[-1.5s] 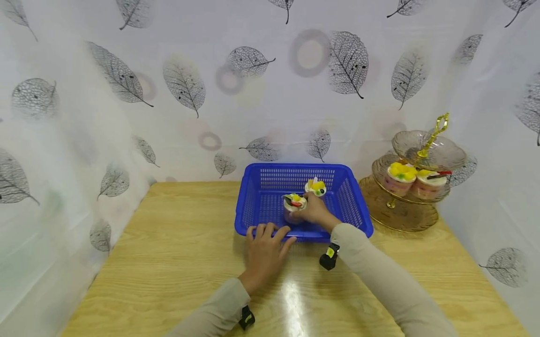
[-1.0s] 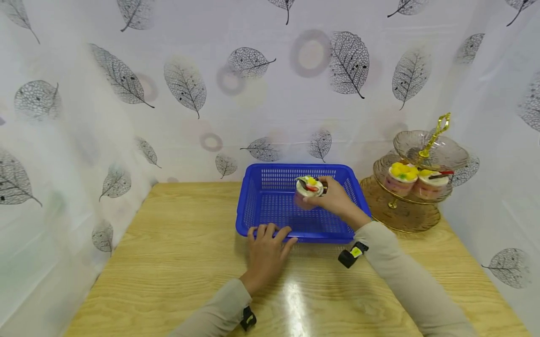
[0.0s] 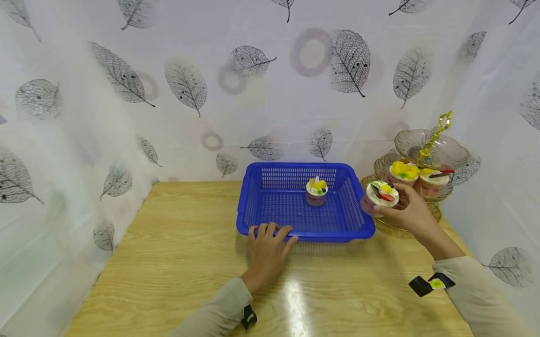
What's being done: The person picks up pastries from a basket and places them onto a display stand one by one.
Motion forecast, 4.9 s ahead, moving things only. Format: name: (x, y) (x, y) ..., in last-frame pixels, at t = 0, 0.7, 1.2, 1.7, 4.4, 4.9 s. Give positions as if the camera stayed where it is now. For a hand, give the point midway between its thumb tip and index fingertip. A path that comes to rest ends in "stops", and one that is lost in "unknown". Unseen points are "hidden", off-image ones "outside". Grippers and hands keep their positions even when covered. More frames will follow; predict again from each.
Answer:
pink cupcake with red and brown sticks: (380, 198) (399, 217) (404, 217) hidden (405, 211) (408, 212)
right hand: (385, 195) (403, 214) (411, 216) unknown

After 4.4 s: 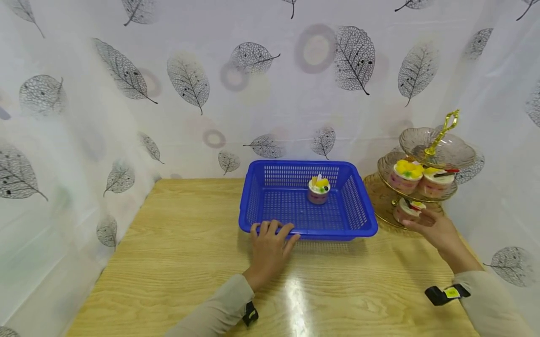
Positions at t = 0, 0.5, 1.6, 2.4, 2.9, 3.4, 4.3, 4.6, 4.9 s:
pink cupcake with yellow fruit and blueberry: (318, 189) (318, 189) (318, 189) (318, 190) (318, 183) (334, 174) (396, 200) (399, 214) (393, 222)
right hand: (411, 213) (367, 185) (321, 185) (322, 189) (320, 181) (336, 172) (403, 196) (406, 215) (399, 220)

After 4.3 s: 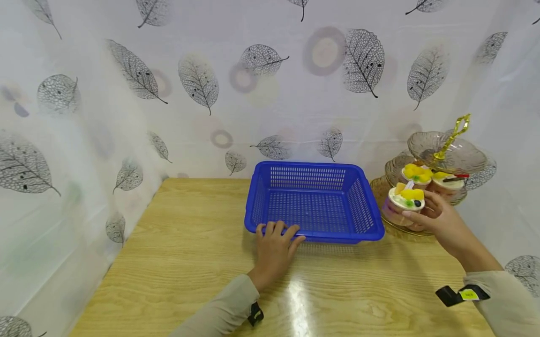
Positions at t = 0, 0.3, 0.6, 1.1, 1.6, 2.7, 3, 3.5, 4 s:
pink cupcake with yellow fruit and blueberry: (404, 203) (407, 217) (400, 226) (392, 216) (393, 212) (400, 209) (401, 208) (402, 207) hidden
right hand: (411, 200) (414, 219) (406, 224) (396, 217) (393, 213) (403, 208) stops

